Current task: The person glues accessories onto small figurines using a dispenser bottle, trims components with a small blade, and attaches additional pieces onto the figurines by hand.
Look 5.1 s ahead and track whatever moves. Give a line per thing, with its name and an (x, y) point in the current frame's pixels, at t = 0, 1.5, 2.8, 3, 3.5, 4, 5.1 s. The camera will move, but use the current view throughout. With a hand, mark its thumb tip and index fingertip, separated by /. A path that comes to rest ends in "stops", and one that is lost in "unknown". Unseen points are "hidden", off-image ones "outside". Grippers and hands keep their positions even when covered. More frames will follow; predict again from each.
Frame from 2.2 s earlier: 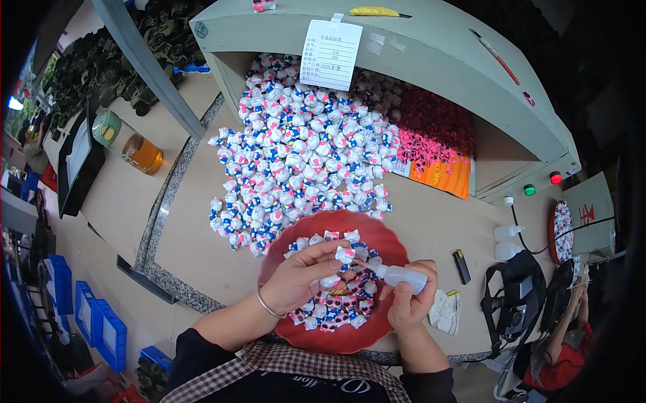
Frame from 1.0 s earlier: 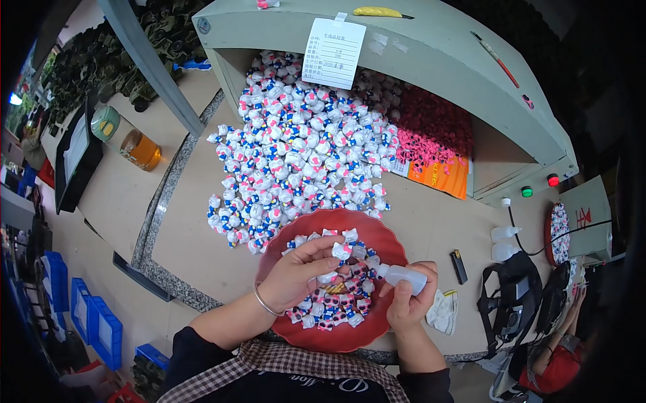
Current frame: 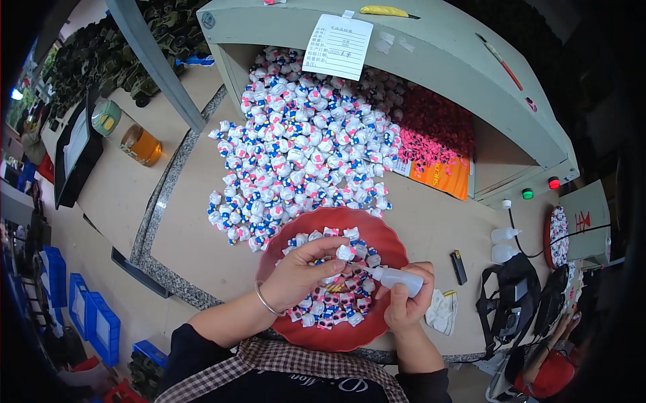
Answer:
translucent glue bottle: (400, 280) (426, 168) (470, 176) (450, 176) (442, 186) (431, 257) (396, 272)
white cat figurine: (345, 254) (351, 256) (348, 255) (347, 253) (346, 254) (356, 264) (353, 270)
tiny pink sunglasses: hidden hidden hidden hidden hidden (397, 251) (366, 265)
left hand: (339, 264)/(347, 240) (342, 266)/(351, 244) (337, 265)/(349, 241) (337, 263)/(350, 241) (338, 263)/(348, 240) (349, 274)/(361, 254) (346, 281)/(359, 259)
right hand: (398, 285)/(404, 272) (421, 171)/(428, 163) (461, 173)/(464, 171) (449, 178)/(454, 171) (446, 189)/(447, 182) (403, 256)/(401, 247) (369, 270)/(373, 264)

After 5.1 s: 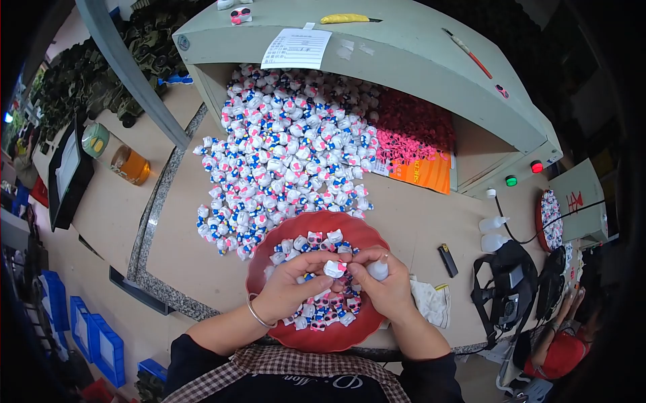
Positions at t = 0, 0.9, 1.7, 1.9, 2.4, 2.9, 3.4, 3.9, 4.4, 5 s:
translucent glue bottle: (378, 269) (396, 265) (374, 268) (372, 270) (368, 277) (394, 268) (370, 259) (390, 271) stops
white cat figurine: hidden hidden hidden hidden hidden (310, 278) (330, 269) (327, 255) stops
tiny pink sunglasses: (348, 264) (364, 265) (341, 273) (341, 274) (337, 276) hidden hidden hidden hidden hidden
left hand: (329, 281)/(340, 258) (325, 271)/(330, 247) (332, 280)/(338, 254) (334, 282)/(340, 256) (328, 280)/(336, 262) (331, 283)/(338, 255) (317, 262)/(331, 254) (317, 259)/(330, 242) (313, 258)/(322, 239) (313, 259)/(322, 240)
right hand: (351, 269)/(355, 263) (369, 268)/(372, 264) (348, 277)/(351, 275) (347, 277)/(352, 275) (343, 278)/(349, 269) (374, 270)/(377, 254) (360, 270)/(370, 238) (389, 279)/(398, 263) stops

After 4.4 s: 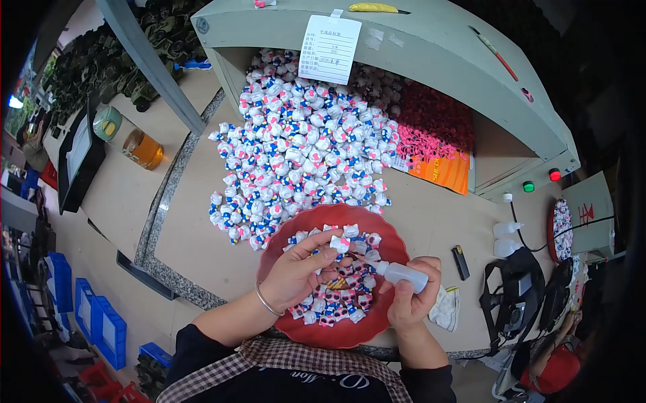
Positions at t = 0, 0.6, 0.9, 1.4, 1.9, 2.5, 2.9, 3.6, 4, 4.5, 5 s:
translucent glue bottle: (404, 276) (404, 273) (406, 272) (406, 273) (399, 274) (405, 276) (399, 274) (417, 261) (438, 184) (445, 199) (398, 261)
white cat figurine: (340, 245) (341, 246) (340, 246) (342, 248) (342, 248) (342, 247) (345, 253) (341, 248) (345, 249) (347, 251) (354, 269)
tiny pink sunglasses: hidden hidden hidden hidden hidden hidden hidden hidden hidden (419, 191) (369, 263)
left hand: (329, 253)/(339, 234) (329, 254)/(339, 235) (329, 253)/(339, 234) (329, 255)/(340, 236) (330, 252)/(343, 237) (332, 259)/(338, 234) (339, 264)/(344, 238) (335, 261)/(339, 236) (336, 260)/(342, 239) (338, 261)/(346, 239) (347, 279)/(357, 257)
right hand: (402, 282)/(411, 266) (404, 277)/(411, 262) (404, 277)/(410, 262) (405, 277)/(411, 262) (398, 278)/(405, 264) (405, 281)/(410, 266) (397, 280)/(404, 265) (420, 266)/(424, 255) (424, 184)/(427, 183) (424, 198)/(425, 199) (374, 261)/(376, 260)

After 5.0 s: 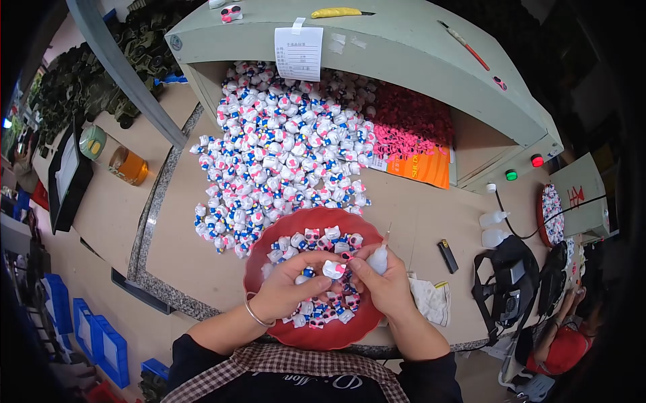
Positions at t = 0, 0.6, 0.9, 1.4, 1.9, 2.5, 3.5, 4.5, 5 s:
translucent glue bottle: (378, 259) (370, 265) (369, 270) (364, 274) (400, 258) (370, 269) (389, 276) (379, 274) (381, 277)
white cat figurine: (305, 275) (303, 275) (305, 276) (303, 273) (304, 267) (327, 267) (321, 249) stops
tiny pink sunglasses: (349, 263) (337, 271) (338, 272) (334, 272) hidden hidden hidden hidden hidden
left hand: (327, 280)/(336, 258) (328, 281)/(334, 253) (327, 278)/(336, 256) (324, 275)/(334, 257) (321, 275)/(325, 243) (327, 276)/(334, 256) (312, 258)/(320, 238) stops
right hand: (354, 261)/(356, 259) (347, 276)/(351, 273) (346, 276)/(349, 274) (338, 276)/(343, 267) (381, 264)/(392, 241) (357, 276)/(366, 246) (384, 282)/(393, 265) (374, 279)/(385, 263) (373, 282)/(385, 266)

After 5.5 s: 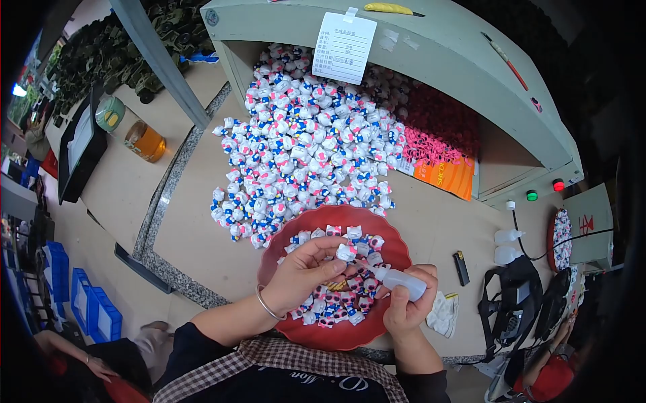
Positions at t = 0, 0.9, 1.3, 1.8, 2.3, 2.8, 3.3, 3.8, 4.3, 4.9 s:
translucent glue bottle: (403, 283) (401, 286) (433, 253) (414, 174) (405, 272) (400, 271) (418, 264) (393, 273) (366, 281) (371, 242)
white cat figurine: (346, 253) (344, 252) (346, 253) (346, 253) (359, 274) (361, 279) (331, 244) (279, 214) (347, 272) (258, 211)
tiny pink sunglasses: hidden hidden hidden hidden (374, 262) (380, 260) (364, 226) hidden hidden hidden
left hand: (339, 265)/(345, 242) (338, 266)/(342, 241) (339, 267)/(344, 241) (339, 265)/(344, 242) (348, 286)/(361, 260) (353, 293)/(367, 268) (327, 258)/(332, 232) (274, 227)/(275, 204) (340, 285)/(351, 259) (256, 226)/(253, 199)
right hand: (397, 289)/(408, 272) (394, 290)/(407, 275) (427, 260)/(435, 246) (415, 178)/(420, 170) (379, 269)/(380, 261) (375, 272)/(381, 264) (394, 260)/(395, 255) (367, 235)/(367, 229) (361, 273)/(368, 262) (354, 240)/(359, 231)

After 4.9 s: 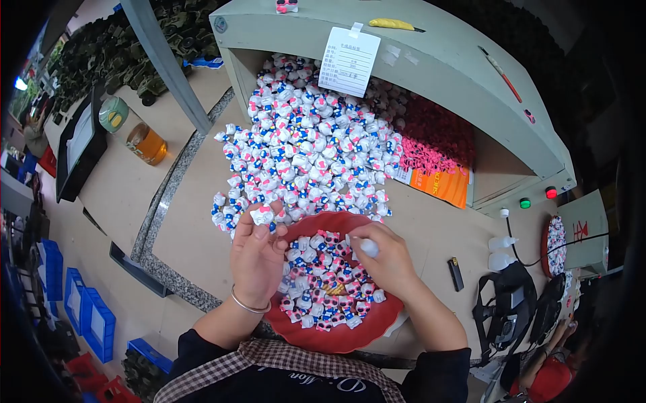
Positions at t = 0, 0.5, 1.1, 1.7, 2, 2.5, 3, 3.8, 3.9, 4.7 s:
translucent glue bottle: (369, 247) (340, 231) (334, 235) (329, 238) (305, 243) hidden hidden (352, 232) (380, 240) (413, 289)
white cat figurine: (262, 216) (248, 211) (207, 203) (228, 206) (221, 206) (215, 205) (237, 207) (248, 212) (297, 237) (357, 285)
tiny pink sunglasses: hidden hidden hidden hidden hidden hidden hidden (332, 226) (353, 236) (415, 287)
left hand: (260, 230)/(257, 204) (245, 224)/(242, 201) (204, 217)/(204, 193) (224, 219)/(221, 195) (219, 217)/(217, 194) (211, 217)/(210, 194) (234, 220)/(232, 198) (243, 225)/(243, 199) (291, 249)/(297, 222) (356, 295)/(359, 266)
right hand: (353, 246)/(358, 236) (336, 240)/(334, 224) (320, 238)/(318, 235) (325, 243)/(323, 231) (319, 243)/(311, 236) (325, 245)/(319, 241) (328, 248)/(318, 238) (333, 236)/(335, 225) (353, 243)/(353, 236) (396, 285)/(395, 276)

